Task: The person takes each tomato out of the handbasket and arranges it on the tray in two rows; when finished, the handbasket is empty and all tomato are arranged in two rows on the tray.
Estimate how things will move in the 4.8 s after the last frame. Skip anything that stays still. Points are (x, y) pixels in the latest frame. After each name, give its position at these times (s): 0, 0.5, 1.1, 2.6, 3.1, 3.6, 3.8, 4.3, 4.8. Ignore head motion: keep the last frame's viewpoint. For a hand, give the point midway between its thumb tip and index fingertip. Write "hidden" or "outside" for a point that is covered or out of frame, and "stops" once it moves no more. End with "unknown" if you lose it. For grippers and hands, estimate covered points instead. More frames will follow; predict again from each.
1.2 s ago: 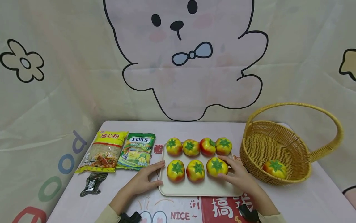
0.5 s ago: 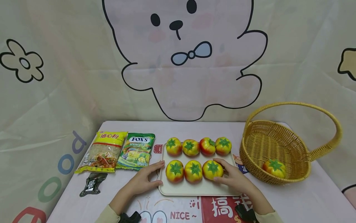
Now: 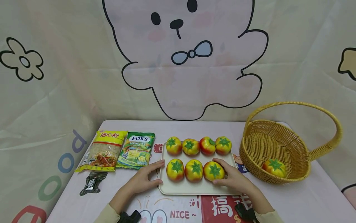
yellow-red tomato: (274, 168) (274, 168) (274, 168) (273, 167) (273, 165) (273, 162) (274, 160) (266, 157) (247, 161)
right hand: (215, 170) (219, 168) (243, 157) (276, 164) (275, 163) (276, 159) (277, 157) (268, 153) (250, 160)

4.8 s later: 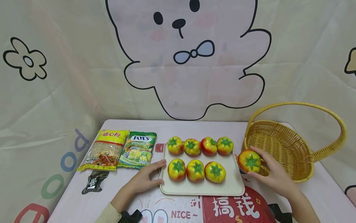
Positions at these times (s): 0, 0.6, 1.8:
yellow-red tomato: (249, 162) (236, 172) hidden
right hand: (252, 161) (238, 169) unknown

